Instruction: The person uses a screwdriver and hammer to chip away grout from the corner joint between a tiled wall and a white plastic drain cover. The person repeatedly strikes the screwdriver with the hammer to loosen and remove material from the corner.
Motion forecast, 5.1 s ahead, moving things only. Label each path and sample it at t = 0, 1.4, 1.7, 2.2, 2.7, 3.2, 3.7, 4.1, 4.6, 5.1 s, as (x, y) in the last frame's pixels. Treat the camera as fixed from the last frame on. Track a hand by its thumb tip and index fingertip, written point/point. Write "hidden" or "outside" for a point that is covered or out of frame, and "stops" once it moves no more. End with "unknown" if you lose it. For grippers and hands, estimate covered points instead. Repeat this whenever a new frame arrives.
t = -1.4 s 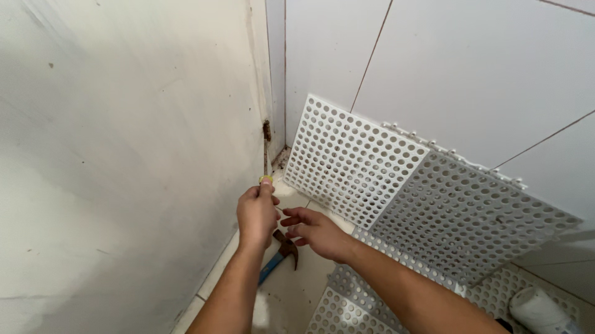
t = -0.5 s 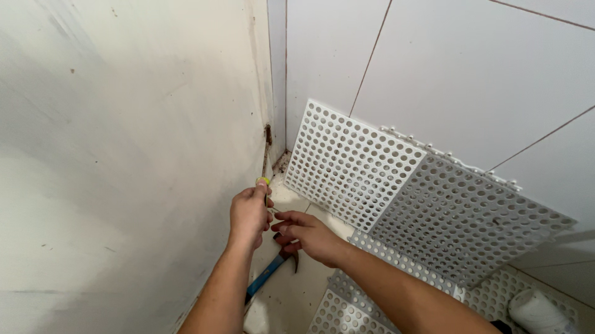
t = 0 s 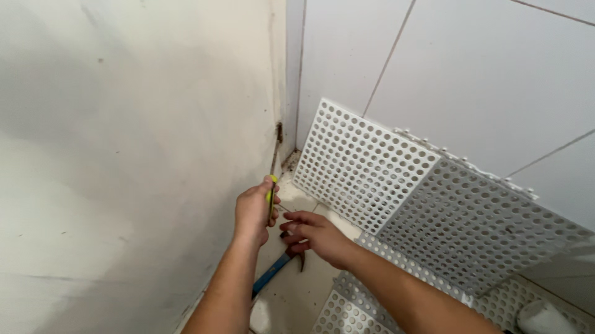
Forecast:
yellow and black screwdriver: (272, 180) (278, 182) (277, 173) (277, 182) (282, 181) (285, 180) (284, 178) (277, 179) stops
left hand: (267, 177)/(278, 193) (273, 169)/(284, 181) (275, 171)/(290, 187) (270, 175)/(282, 189) (272, 173)/(283, 172) (281, 167)/(294, 178) (276, 168)/(289, 181) (270, 170)/(285, 179) stops
right hand: (293, 225)/(286, 217) (279, 159)/(267, 174) (281, 162)/(270, 177) (281, 167)/(267, 182) (282, 162)/(275, 178) (285, 159)/(278, 173) (281, 157)/(273, 174) (277, 158)/(271, 175) (280, 153)/(271, 169) (277, 155)/(267, 171)

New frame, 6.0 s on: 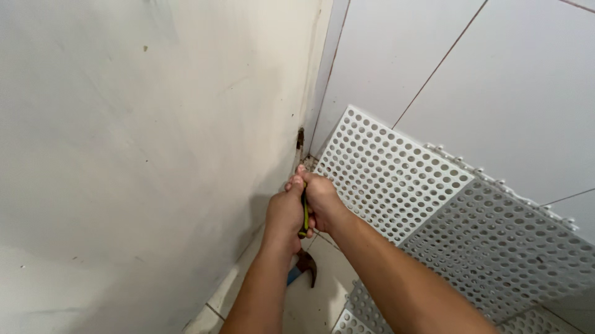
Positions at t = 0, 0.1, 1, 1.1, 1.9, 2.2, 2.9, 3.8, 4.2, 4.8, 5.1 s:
yellow and black screwdriver: (303, 193) (303, 193) (302, 190) (304, 188) (299, 172) (294, 172) (299, 193) (295, 194) (291, 192) (299, 187) (300, 190)
left hand: (298, 177)/(311, 196) (300, 176)/(313, 196) (294, 181)/(309, 194) (298, 177)/(311, 193) (300, 173)/(296, 188) (304, 178)/(286, 179) (308, 199)/(298, 206) (295, 214)/(297, 217) (294, 201)/(286, 204) (308, 197)/(295, 195) (308, 198)/(295, 198)
right hand: (301, 165)/(290, 182) (301, 163)/(292, 180) (300, 169)/(293, 190) (301, 166)/(291, 190) (299, 156)/(289, 170) (293, 159)/(281, 172) (302, 176)/(286, 183) (298, 177)/(292, 190) (294, 173)/(287, 184) (299, 168)/(295, 179) (298, 169)/(295, 180)

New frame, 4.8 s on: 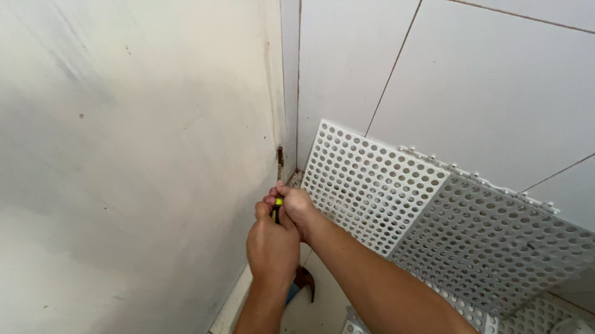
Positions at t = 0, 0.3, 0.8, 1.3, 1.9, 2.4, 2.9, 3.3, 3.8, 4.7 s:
yellow and black screwdriver: (278, 201) (279, 204) (283, 208) (272, 198) (273, 209) (274, 210) (270, 212) (270, 213) (276, 210) (375, 263)
blue-handled claw hammer: (292, 292) (292, 292) (292, 292) (292, 292) (292, 292) (292, 292) (292, 292) (292, 292) (292, 292) (285, 309)
left hand: (284, 209)/(273, 210) (284, 210)/(274, 212) (285, 212)/(286, 213) (268, 203)/(267, 209) (271, 213)/(273, 219) (280, 211)/(272, 207) (271, 219)/(265, 216) (274, 221)/(268, 219) (279, 217)/(280, 220) outside/(261, 306)
right hand: (279, 182)/(276, 194) (279, 184)/(276, 195) (282, 185)/(277, 198) (279, 184)/(266, 196) (279, 188)/(268, 195) (279, 189)/(272, 195) (276, 188)/(268, 197) (275, 187)/(268, 196) (281, 190)/(271, 199) (360, 253)/(362, 259)

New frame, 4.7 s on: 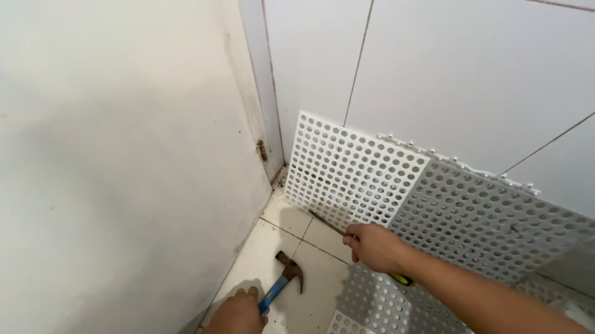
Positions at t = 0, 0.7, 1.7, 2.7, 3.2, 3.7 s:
yellow and black screwdriver: (361, 246) (356, 250) (337, 220) (338, 231) (325, 245) (341, 254)
blue-handled claw hammer: (271, 294) (267, 290) (267, 273) (257, 271) (252, 279) (252, 278)
left hand: (262, 321)/(251, 290) (245, 325)/(243, 295) (256, 297)/(247, 287) (230, 306)/(232, 287) (230, 311)/(232, 285) (221, 310)/(230, 286)
right hand: (346, 237)/(348, 243) (351, 253)/(349, 246) (329, 226)/(328, 216) (337, 247)/(338, 227) (321, 260)/(326, 238) (342, 268)/(345, 243)

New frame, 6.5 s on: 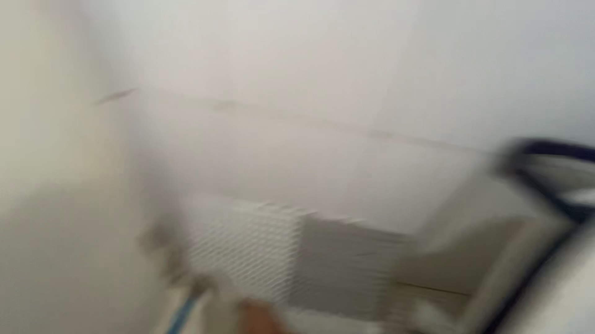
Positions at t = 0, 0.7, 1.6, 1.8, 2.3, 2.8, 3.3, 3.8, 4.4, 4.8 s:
yellow and black screwdriver: hidden (263, 283) (286, 284) (286, 285) (286, 285) (285, 288) (288, 283) (288, 281) (280, 280) (272, 273)
blue-handled claw hammer: (184, 314) (158, 301) (176, 316) (160, 295) (176, 312) (169, 318) (165, 317) (157, 323) (160, 326) (158, 315)
white and gray perforated plastic mat: (289, 260) (294, 247) (303, 248) (304, 252) (303, 252) (303, 253) (302, 253) (303, 250) (301, 254) (295, 250)
left hand: (201, 327)/(197, 325) outside/(140, 326) outside (155, 333)/(156, 333) outside (167, 332)/outside (159, 333)/outside outside outside outside
right hand: (276, 298)/(267, 290) (270, 303)/(273, 266) (289, 290)/(290, 261) (289, 289)/(288, 262) (289, 290)/(289, 262) (292, 289)/(288, 265) (293, 285)/(291, 263) (294, 281)/(290, 258) (287, 283)/(281, 256) (275, 277)/(275, 235)

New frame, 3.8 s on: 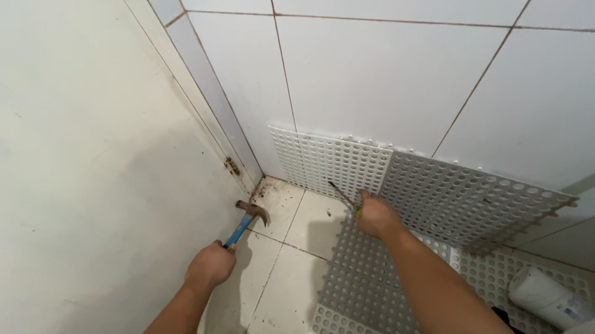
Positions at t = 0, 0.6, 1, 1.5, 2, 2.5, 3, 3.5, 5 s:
yellow and black screwdriver: (358, 212) (349, 211) (341, 202) (337, 197) (330, 199) (331, 199) (332, 197) (334, 199) (341, 198)
blue-handled claw hammer: (238, 231) (241, 234) (238, 225) (238, 218) (240, 212) (256, 237) (255, 236) (243, 228) (227, 254)
white and gray perforated plastic mat: (377, 183) (374, 186) (367, 182) (362, 179) (361, 182) (359, 182) (360, 181) (360, 182) (354, 178)
left hand: (231, 245)/(221, 253) (235, 247)/(223, 253) (232, 240)/(220, 245) (234, 234)/(219, 246) (233, 228)/(226, 234) (243, 246)/(236, 249) (240, 244)/(232, 248) (234, 236)/(223, 242) (223, 277)/(209, 279)
right hand: (365, 213)/(362, 190) (357, 214)/(353, 187) (344, 207)/(346, 164) (342, 207)/(343, 162) (334, 205)/(342, 161) (332, 208)/(340, 162) (335, 206)/(341, 162) (337, 207)/(342, 164) (347, 210)/(328, 157)

